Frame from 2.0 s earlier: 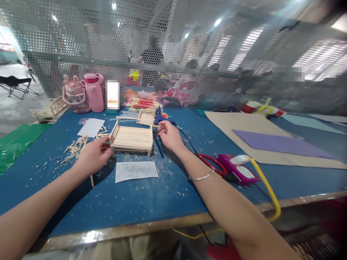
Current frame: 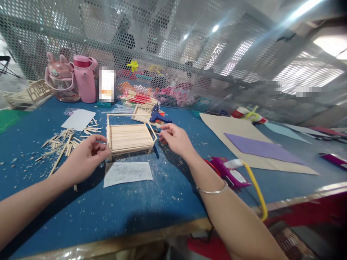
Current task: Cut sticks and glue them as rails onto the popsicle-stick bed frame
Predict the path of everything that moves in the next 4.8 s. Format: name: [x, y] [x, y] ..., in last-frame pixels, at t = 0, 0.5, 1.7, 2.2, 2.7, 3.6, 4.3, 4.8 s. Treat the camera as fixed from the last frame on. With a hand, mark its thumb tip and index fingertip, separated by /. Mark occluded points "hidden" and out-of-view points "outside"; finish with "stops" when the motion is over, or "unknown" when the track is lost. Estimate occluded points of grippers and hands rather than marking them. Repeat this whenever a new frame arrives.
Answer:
left hand: [112, 150]/[108, 143] [110, 147]/[103, 136] [111, 144]/[108, 139] [68, 113]/[68, 117] [82, 122]/[81, 118] [121, 187]/[119, 167] [117, 148]/[114, 151] [116, 150]/[114, 151]
right hand: [162, 131]/[160, 129] [152, 145]/[147, 127] [150, 150]/[152, 139] [150, 149]/[151, 138] [149, 149]/[151, 138] [144, 144]/[146, 140] [145, 140]/[142, 140] [164, 131]/[160, 131]

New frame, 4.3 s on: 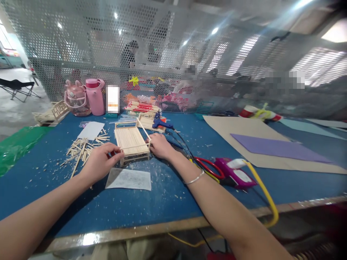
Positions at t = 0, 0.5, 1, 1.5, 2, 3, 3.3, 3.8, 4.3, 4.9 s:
thin wooden stick: hidden [157, 137] [136, 154] [134, 153] [137, 156] [154, 158] [165, 155] hidden hidden hidden
left hand: [123, 153]/[121, 156] [123, 155]/[121, 156] [123, 156]/[120, 158] [123, 154]/[122, 156] [124, 153]/[122, 157] [121, 149]/[124, 151] [123, 150]/[123, 149] [121, 145]/[120, 146] [113, 146]/[118, 147] [103, 135]/[103, 144]
right hand: [148, 146]/[146, 146] [164, 136]/[160, 136] [147, 157]/[146, 160] [143, 152]/[142, 154] [148, 153]/[148, 149] [165, 159]/[151, 148] [176, 161]/[160, 146] [146, 155]/[145, 149] [151, 141]/[147, 141] [140, 153]/[145, 154]

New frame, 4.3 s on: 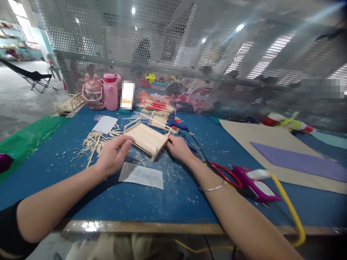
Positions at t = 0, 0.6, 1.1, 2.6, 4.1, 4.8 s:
popsicle-stick bed frame: [147, 137] [140, 135] [142, 140] stops
left hand: [130, 141]/[134, 143] [118, 129]/[117, 139] [126, 138]/[121, 150] [125, 150]/[120, 120] [118, 129]/[121, 127] [122, 134]/[123, 134]
right hand: [164, 140]/[160, 140] [154, 152]/[158, 153] [159, 151]/[164, 156] [162, 156]/[167, 151] unknown

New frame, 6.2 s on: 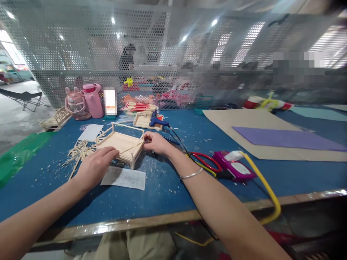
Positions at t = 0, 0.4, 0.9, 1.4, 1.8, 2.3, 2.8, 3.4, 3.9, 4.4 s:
popsicle-stick bed frame: [123, 144] [127, 141] [126, 137] stops
thin wooden stick: [129, 149] [127, 147] [127, 142] stops
left hand: [112, 157]/[118, 154] [113, 141]/[117, 142] [111, 144]/[121, 138] [116, 149]/[118, 144] [116, 148]/[117, 145] [116, 148]/[117, 143] [115, 148]/[115, 145] [114, 147]/[115, 145] [112, 148]/[113, 144] [112, 148]/[114, 147]
right hand: [142, 149]/[142, 143] [141, 155]/[142, 143] [133, 152]/[139, 143] [134, 152]/[137, 144] [133, 150]/[137, 147] [133, 147]/[136, 147] [135, 153]/[137, 148] [135, 148]/[138, 149] [134, 148]/[139, 150] [136, 146]/[141, 150]

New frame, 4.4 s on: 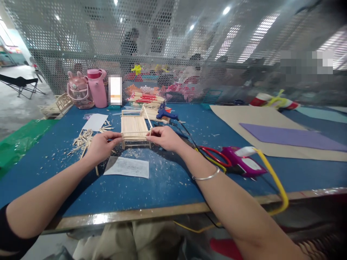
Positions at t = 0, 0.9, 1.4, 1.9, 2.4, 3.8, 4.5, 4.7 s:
left hand: [122, 138]/[123, 138] [121, 137]/[123, 138] [121, 135]/[122, 137] [123, 136]/[123, 138] [122, 138]/[124, 137] [129, 140]/[128, 141] [126, 140]/[126, 139] [125, 139]/[126, 138]
right hand: [146, 138]/[152, 141] [149, 135]/[160, 139] [178, 110]/[178, 107] [139, 147]/[139, 146] [148, 137]/[147, 139] [151, 141]/[150, 136] [147, 138]/[149, 139] [147, 137]/[149, 139]

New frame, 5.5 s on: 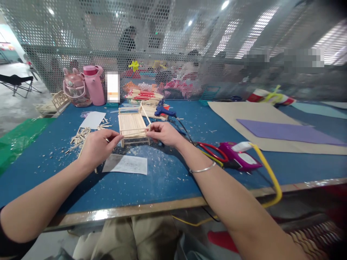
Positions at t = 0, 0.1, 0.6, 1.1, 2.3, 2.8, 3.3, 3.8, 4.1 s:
blue-handled cutting pliers: [159, 127] [159, 127] [159, 127] [159, 127] [144, 126] [139, 133] [137, 138] stops
left hand: [123, 137]/[122, 138] [125, 138]/[124, 139] [124, 141]/[118, 146] [125, 129]/[124, 137] [131, 145]/[120, 153] [124, 132]/[129, 140] [125, 137]/[127, 147] stops
right hand: [145, 134]/[149, 135] [145, 134]/[149, 136] [168, 132]/[170, 131] [170, 129]/[171, 129] [137, 155]/[121, 134] [153, 147]/[136, 126] [151, 150]/[133, 124] [149, 152]/[130, 126] [148, 152]/[128, 127]

